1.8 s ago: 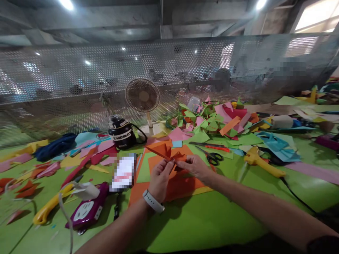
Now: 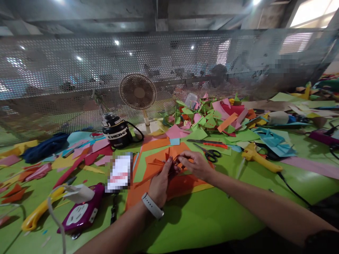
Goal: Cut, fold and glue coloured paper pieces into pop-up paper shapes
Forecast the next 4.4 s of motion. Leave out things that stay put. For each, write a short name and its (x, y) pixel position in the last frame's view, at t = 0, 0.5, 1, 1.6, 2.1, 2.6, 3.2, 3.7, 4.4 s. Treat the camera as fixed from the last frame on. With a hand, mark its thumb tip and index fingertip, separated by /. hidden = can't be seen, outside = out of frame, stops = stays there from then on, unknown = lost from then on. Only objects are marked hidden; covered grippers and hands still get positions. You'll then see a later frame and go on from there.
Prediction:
folded orange paper shape: (160, 163) (159, 161) (154, 164) (156, 162) (156, 161) (150, 160) stops
red utility knife: (211, 143) (211, 143) (211, 143) (211, 143) (205, 142) (191, 155) (186, 170) stops
left hand: (172, 159)/(174, 161) (169, 157)/(171, 161) (168, 157)/(170, 159) (169, 159)/(172, 159) (168, 159)/(170, 159) (161, 152)/(164, 155) (159, 151)/(162, 154) (159, 151)/(163, 155) (161, 151)/(165, 156)
right hand: (179, 159)/(179, 164) (187, 150)/(187, 153) (214, 152)/(209, 149) (212, 158)/(211, 157) (208, 146)/(205, 142) (189, 154)/(191, 159) (180, 164)/(185, 169) (180, 166)/(185, 170) (178, 167)/(185, 172)

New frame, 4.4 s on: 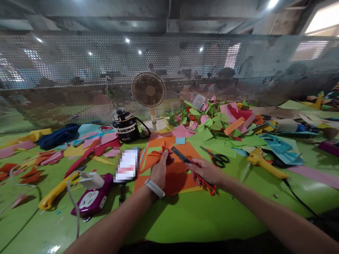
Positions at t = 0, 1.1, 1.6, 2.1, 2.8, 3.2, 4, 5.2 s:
folded orange paper shape: (158, 155) hidden (164, 158) (156, 152) (169, 158) (174, 161) (180, 157) (191, 153)
red utility knife: (194, 170) (195, 170) (195, 170) (197, 170) (220, 151) stops
right hand: (184, 165)/(190, 171) (186, 160)/(190, 168) (186, 160)/(189, 168) (188, 164)/(191, 170) (191, 153)/(193, 163) (191, 160)/(192, 171) (191, 164)/(197, 170) (190, 158)/(193, 164)

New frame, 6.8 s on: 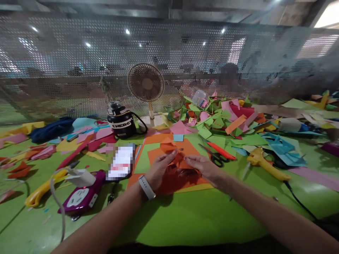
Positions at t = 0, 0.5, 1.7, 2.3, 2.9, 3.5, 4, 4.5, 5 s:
left hand: (176, 151)/(180, 153) (179, 155)/(180, 152) (179, 156)/(177, 159) (180, 156)/(179, 160) (181, 156)/(181, 159) (185, 160)/(185, 158) (184, 160)/(184, 159) stops
right hand: (183, 159)/(178, 163) (185, 157)/(179, 162) (184, 174)/(179, 172) (184, 163)/(186, 168) (184, 158)/(188, 164) stops

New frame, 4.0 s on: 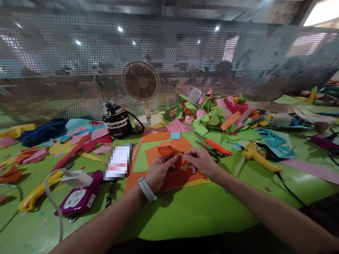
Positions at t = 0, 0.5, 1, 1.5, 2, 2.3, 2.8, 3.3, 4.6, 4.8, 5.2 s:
folded orange paper shape: (171, 154) (171, 154) (171, 154) (170, 154) (167, 154) (167, 153) (166, 153) (159, 149) (151, 149) (151, 149) (156, 154)
red utility knife: (216, 147) (216, 147) (216, 147) (216, 147) (216, 147) (216, 147) (216, 147) (211, 143) (190, 155) (190, 155) (191, 158)
left hand: (182, 156)/(182, 156) (182, 156)/(182, 156) (182, 157)/(182, 158) (181, 156)/(181, 156) (179, 153)/(177, 158) (179, 152)/(177, 155) (180, 153)/(180, 154) (172, 149)/(169, 146) (163, 149)/(163, 149) (165, 151)/(164, 151) (168, 155)/(166, 155)
right hand: (181, 155)/(187, 161) (180, 156)/(186, 161) (180, 156)/(187, 161) (180, 157)/(187, 161) (180, 156)/(185, 162) (183, 151)/(185, 158) (178, 159)/(182, 163) (212, 144)/(213, 143) (193, 152)/(199, 158) (192, 153)/(197, 159) (192, 156)/(196, 160)

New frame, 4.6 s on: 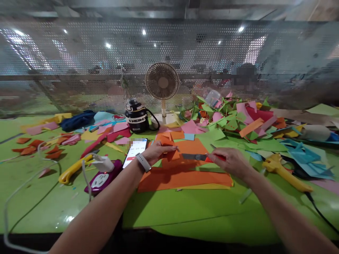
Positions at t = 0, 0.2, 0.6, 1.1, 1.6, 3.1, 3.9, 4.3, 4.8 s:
folded orange paper shape: (167, 147) (167, 147) (171, 152) (173, 153) (175, 154) (173, 150) (179, 148) (180, 151) (181, 152)
red utility knife: (206, 157) (206, 158) (206, 161) (205, 163) (205, 166) (207, 161) (236, 151) stops
left hand: (178, 149)/(177, 149) (181, 150)/(179, 150) (183, 155)/(180, 155) (185, 157)/(182, 158) (187, 159)/(184, 159) (186, 154)/(183, 154) (190, 149)/(188, 147) (192, 152)/(191, 151) (195, 154)/(193, 154)
right hand: (208, 155)/(213, 163) (207, 156)/(210, 163) (206, 159)/(210, 164) (203, 161)/(208, 166) (201, 165)/(208, 170) (205, 160)/(211, 165) (200, 153)/(197, 160) (194, 161)/(195, 165) (195, 163)/(198, 168)

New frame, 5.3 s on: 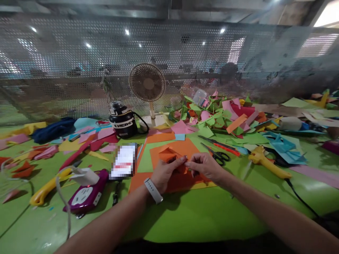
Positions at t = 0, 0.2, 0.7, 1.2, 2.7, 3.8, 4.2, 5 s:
folded orange paper shape: (171, 155) (170, 156) (170, 155) (170, 155) (180, 153) stops
left hand: (188, 158)/(183, 164) (187, 157)/(184, 161) (185, 155)/(181, 159) (186, 155)/(181, 163) (177, 152)/(173, 143) (173, 148)/(171, 145) (173, 150)/(171, 144) (170, 150)/(172, 147)
right hand: (184, 165)/(191, 169) (183, 166)/(190, 169) (181, 169)/(188, 172) (186, 160)/(192, 168) (194, 149)/(196, 152) (197, 148)/(194, 144) (198, 147)/(196, 145) (195, 150)/(191, 146)

